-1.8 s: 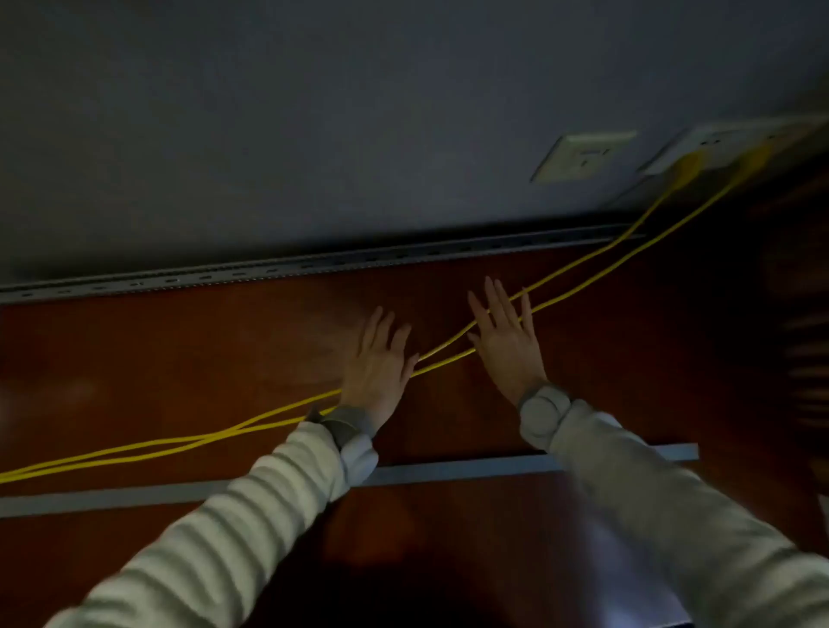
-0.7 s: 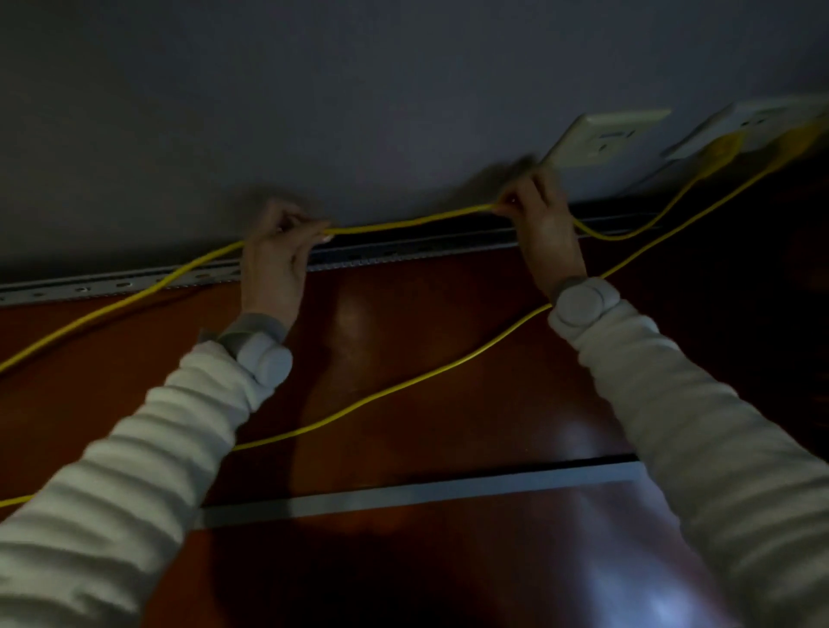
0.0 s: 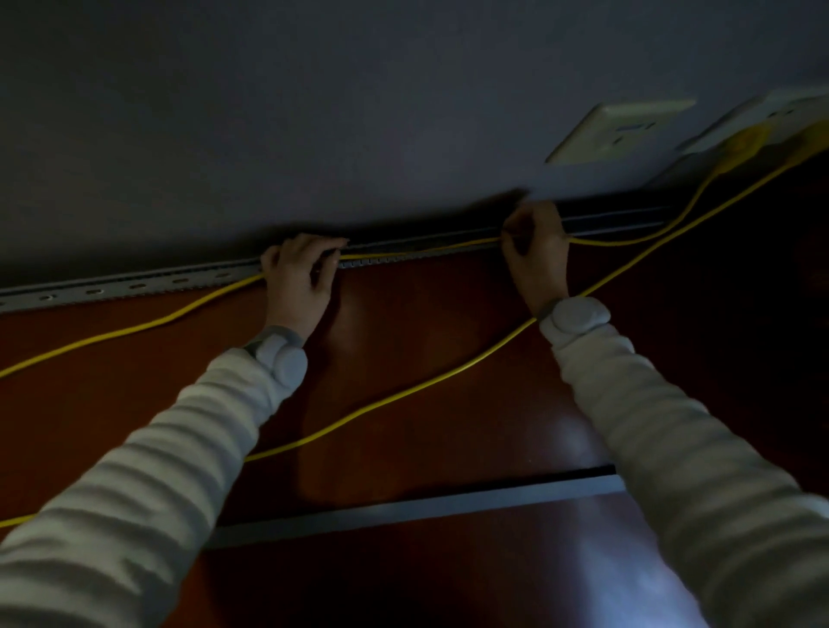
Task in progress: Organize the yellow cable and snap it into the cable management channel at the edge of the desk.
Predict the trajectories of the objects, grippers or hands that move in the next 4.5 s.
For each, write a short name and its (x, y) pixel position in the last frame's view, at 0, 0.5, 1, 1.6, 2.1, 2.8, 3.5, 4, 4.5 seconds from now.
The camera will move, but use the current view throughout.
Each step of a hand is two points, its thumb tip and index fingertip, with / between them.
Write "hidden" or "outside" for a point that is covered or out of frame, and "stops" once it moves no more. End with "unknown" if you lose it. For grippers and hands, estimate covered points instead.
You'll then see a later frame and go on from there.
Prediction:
yellow power cable: (408, 253) (406, 270) (407, 270) (305, 284) (201, 308) (150, 306) (173, 294) (186, 299) (210, 302)
left hand: (332, 257)/(342, 243) (321, 279)/(330, 267) (322, 277)/(329, 268) (215, 311)/(208, 275) outside outside outside outside (194, 420)/(196, 407)
right hand: (511, 240)/(515, 226) (534, 273)/(549, 253) (561, 248)/(567, 238) (432, 269)/(447, 226) (55, 376)/(44, 347) outside/(7, 312) (8, 310)/(24, 304) (74, 322)/(73, 307) (260, 403)/(258, 382)

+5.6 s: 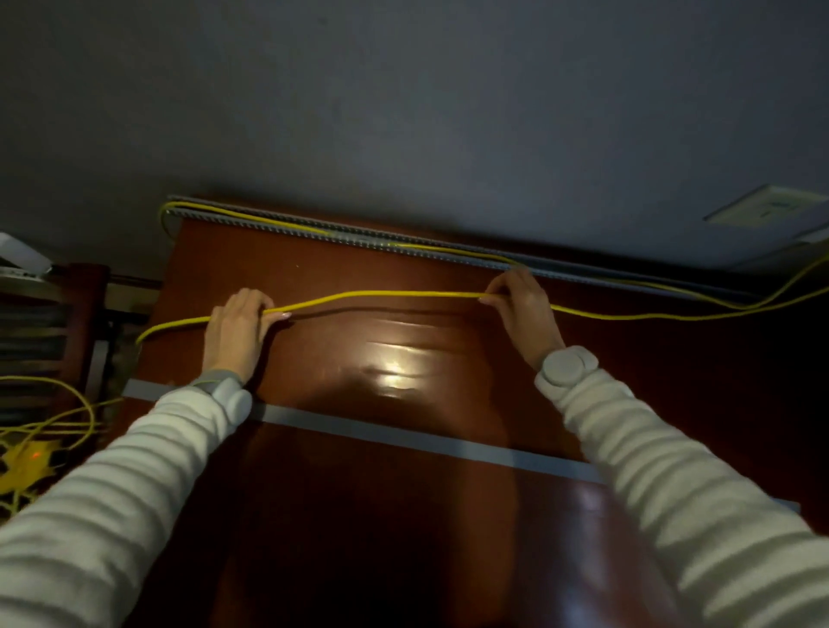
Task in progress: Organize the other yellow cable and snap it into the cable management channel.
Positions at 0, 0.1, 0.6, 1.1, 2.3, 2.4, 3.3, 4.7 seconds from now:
yellow power cable: (414, 294) (414, 279) (374, 244) (386, 241) (463, 252) (486, 259) (580, 278) (590, 279)
left hand: (279, 316)/(269, 314) (255, 297)/(244, 296) (225, 210)/(218, 212) (246, 198)/(237, 206) (418, 248)/(428, 238) (446, 255)/(456, 247) (555, 270)/(552, 265) (556, 272)/(565, 262)
right hand: (488, 299)/(496, 294) (489, 284)/(496, 280) (370, 243)/(375, 238) (392, 235)/(387, 231) (501, 265)/(496, 245) (544, 278)/(542, 255) (681, 293)/(691, 292) (741, 291)/(738, 287)

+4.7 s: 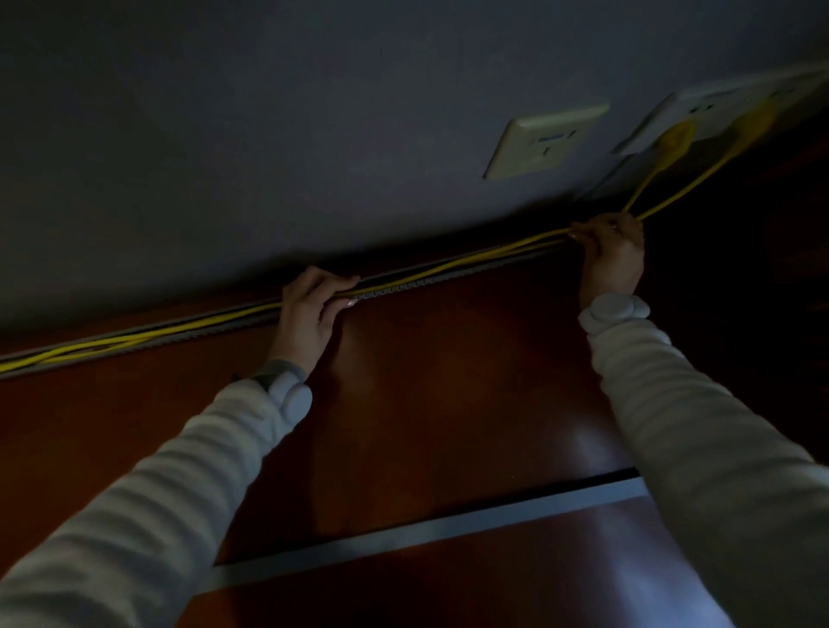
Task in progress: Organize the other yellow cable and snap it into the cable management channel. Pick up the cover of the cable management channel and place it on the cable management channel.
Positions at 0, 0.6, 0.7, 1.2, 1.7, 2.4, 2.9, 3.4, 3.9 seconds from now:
yellow power cable: (408, 280) (406, 278) (232, 315) stops
long gray channel cover: (369, 543) (369, 543) (369, 543) (369, 543) (335, 475) (324, 441) (225, 330) (253, 299) (265, 300)
left hand: (348, 298)/(355, 281) (347, 301)/(351, 278) (346, 305)/(347, 271) (319, 449)/(324, 414) (268, 603)/(258, 567) (176, 563)/(177, 547) (34, 439)/(39, 412) (100, 354)/(99, 334) (131, 347)/(119, 334)
right hand: (583, 235)/(580, 228) (547, 246)/(588, 225) (541, 244)/(588, 224) (410, 388)/(427, 343) (380, 578)/(391, 534) (359, 533)/(363, 505) (376, 344)/(368, 316) (376, 294)/(370, 276) (386, 292)/(381, 274)

